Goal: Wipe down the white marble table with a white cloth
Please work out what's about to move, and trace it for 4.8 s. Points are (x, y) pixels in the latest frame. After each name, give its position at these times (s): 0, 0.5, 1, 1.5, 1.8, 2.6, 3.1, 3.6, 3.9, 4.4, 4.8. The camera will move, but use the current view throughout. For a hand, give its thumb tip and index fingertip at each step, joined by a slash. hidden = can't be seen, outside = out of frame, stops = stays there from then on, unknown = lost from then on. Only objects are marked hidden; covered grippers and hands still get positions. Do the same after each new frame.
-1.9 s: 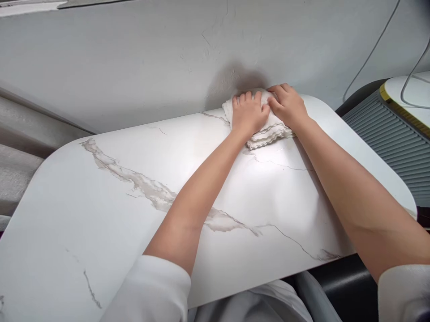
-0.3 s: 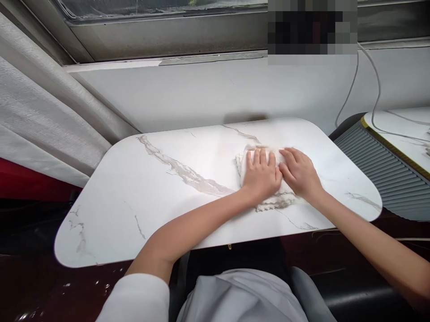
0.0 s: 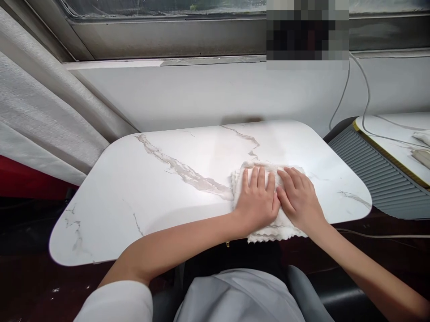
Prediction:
white cloth with scalloped edges: (270, 201) (249, 210) (237, 168) (235, 139) (229, 137) (215, 140) (221, 171) (210, 212) (193, 213) (178, 182) (181, 149)
left hand: (277, 194)/(271, 173) (251, 201)/(250, 179) (239, 158)/(239, 147) (235, 130)/(237, 126) (230, 125)/(231, 122) (213, 131)/(215, 126) (220, 161)/(222, 151) (210, 200)/(212, 183) (189, 203)/(197, 185) (169, 168)/(175, 155) (173, 139)/(176, 132)
right hand: (278, 188)/(273, 171) (255, 194)/(246, 177) (244, 154)/(239, 146) (241, 129)/(236, 125) (235, 124)/(232, 121) (221, 130)/(218, 126) (226, 162)/(224, 151) (215, 203)/(210, 184) (199, 210)/(194, 183) (185, 173)/(180, 160) (188, 138)/(186, 131)

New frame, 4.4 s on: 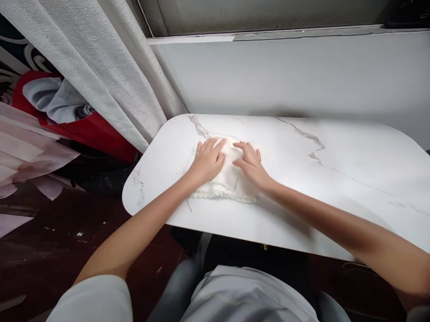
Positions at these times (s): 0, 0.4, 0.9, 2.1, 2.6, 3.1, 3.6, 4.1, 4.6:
white cloth with scalloped edges: (225, 169) (229, 136) (225, 126) (173, 157) (157, 196) (171, 168) (189, 131) (202, 124) (211, 138)
left hand: (220, 153)/(225, 141) (224, 124)/(228, 117) (220, 112)/(224, 108) (169, 144)/(174, 137) (153, 180)/(157, 167) (168, 154)/(171, 145) (186, 120)/(190, 116) (200, 112)/(203, 109) (208, 126)/(211, 121)
right hand: (236, 161)/(231, 147) (240, 126)/(238, 118) (234, 115)/(233, 112) (178, 151)/(184, 137) (161, 193)/(164, 170) (173, 158)/(174, 146) (189, 124)/(193, 116) (204, 116)/(207, 111) (213, 132)/(216, 123)

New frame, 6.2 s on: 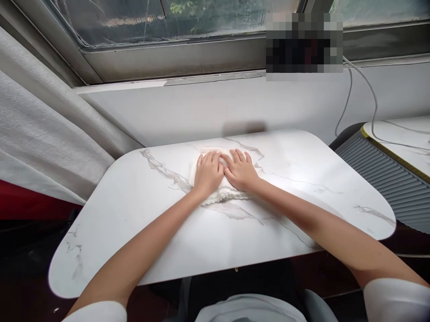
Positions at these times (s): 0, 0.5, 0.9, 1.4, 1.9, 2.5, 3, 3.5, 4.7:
white cloth with scalloped edges: (223, 176) (219, 150) (231, 147) (243, 156) (257, 191) (302, 223) (290, 175) (273, 146) (342, 185)
left hand: (218, 163)/(222, 154) (212, 139)/(218, 136) (230, 134)/(229, 134) (244, 146)/(241, 141) (257, 181)/(250, 166) (312, 217)/(302, 190) (297, 167)/(289, 154) (272, 135)/(267, 134) (349, 176)/(331, 160)
right hand: (226, 166)/(222, 155) (220, 139)/(217, 137) (237, 133)/(232, 131) (250, 144)/(245, 137) (260, 176)/(254, 164) (310, 209)/(295, 188) (299, 163)/(287, 154) (278, 134)/(269, 129) (349, 169)/(335, 159)

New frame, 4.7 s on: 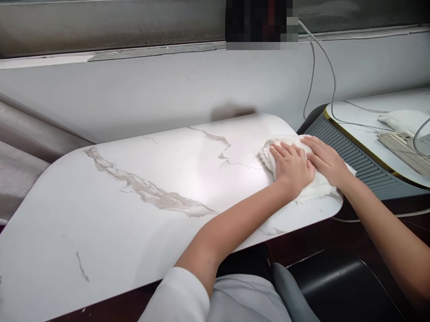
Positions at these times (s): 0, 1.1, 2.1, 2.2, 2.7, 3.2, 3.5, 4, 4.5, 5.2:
white cloth with scalloped edges: (302, 169) (266, 175) (232, 133) (228, 135) (226, 149) (239, 191) (243, 215) (211, 208) (202, 158) (191, 142)
left hand: (307, 160)/(293, 144) (270, 166)/(261, 152) (228, 122)/(229, 115) (223, 124)/(223, 116) (221, 141)/(219, 129) (240, 182)/(236, 161) (242, 207)/(239, 181) (199, 189)/(200, 170) (195, 143)/(196, 134) (182, 130)/(182, 123)
right hand: (307, 152)/(298, 143) (273, 158)/(264, 148) (234, 118)/(229, 114) (229, 120)/(225, 116) (226, 136)/(223, 127) (245, 174)/(240, 159) (246, 197)/(240, 178) (209, 194)/(206, 175) (204, 145)/(200, 135) (190, 131)/(187, 123)

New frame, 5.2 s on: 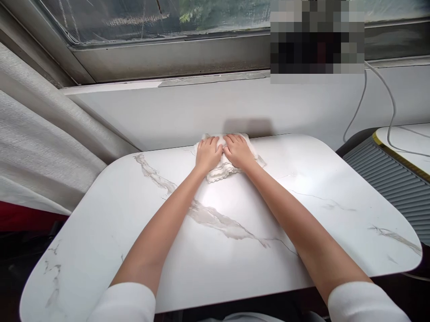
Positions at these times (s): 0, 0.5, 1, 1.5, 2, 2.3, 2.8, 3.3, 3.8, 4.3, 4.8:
white cloth with scalloped edges: (225, 157) (219, 179) (226, 245) (209, 275) (181, 195) (190, 163) (168, 160) (128, 178) (101, 239) (82, 291) (108, 212)
left hand: (220, 145)/(219, 138) (215, 165)/(216, 156) (220, 226)/(220, 203) (200, 257)/(202, 226) (174, 183)/(178, 173) (182, 155)/(186, 149) (160, 148)/(167, 144) (120, 169)/(127, 162) (86, 231)/(101, 211) (68, 272)/(90, 244) (105, 197)/(115, 186)
right hand: (227, 146)/(224, 138) (221, 169)/(220, 156) (225, 234)/(222, 206) (206, 264)/(201, 226) (178, 189)/(178, 172) (187, 158)/(186, 149) (165, 152)/(167, 144) (121, 175)/(127, 161) (86, 245)/(95, 215) (69, 289)/(82, 249) (105, 201)/(112, 188)

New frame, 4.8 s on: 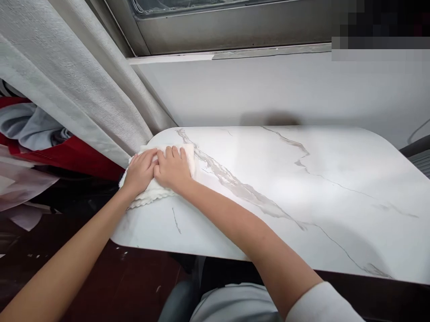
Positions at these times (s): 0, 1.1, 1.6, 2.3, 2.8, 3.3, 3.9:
white cloth with scalloped edges: (158, 174) (202, 146) (201, 177) (229, 228) (243, 172) (246, 139) (269, 141)
left hand: (157, 160)/(162, 153) (198, 135)/(204, 130) (196, 165)/(200, 155) (230, 215)/(228, 193) (244, 159)/(246, 151) (243, 126)/(247, 125) (269, 127)/(268, 126)
right hand: (158, 163)/(161, 154) (203, 140)/(203, 131) (201, 171)/(200, 155) (237, 224)/(228, 198) (249, 165)/(245, 150) (252, 129)/(245, 123) (276, 132)/(270, 125)

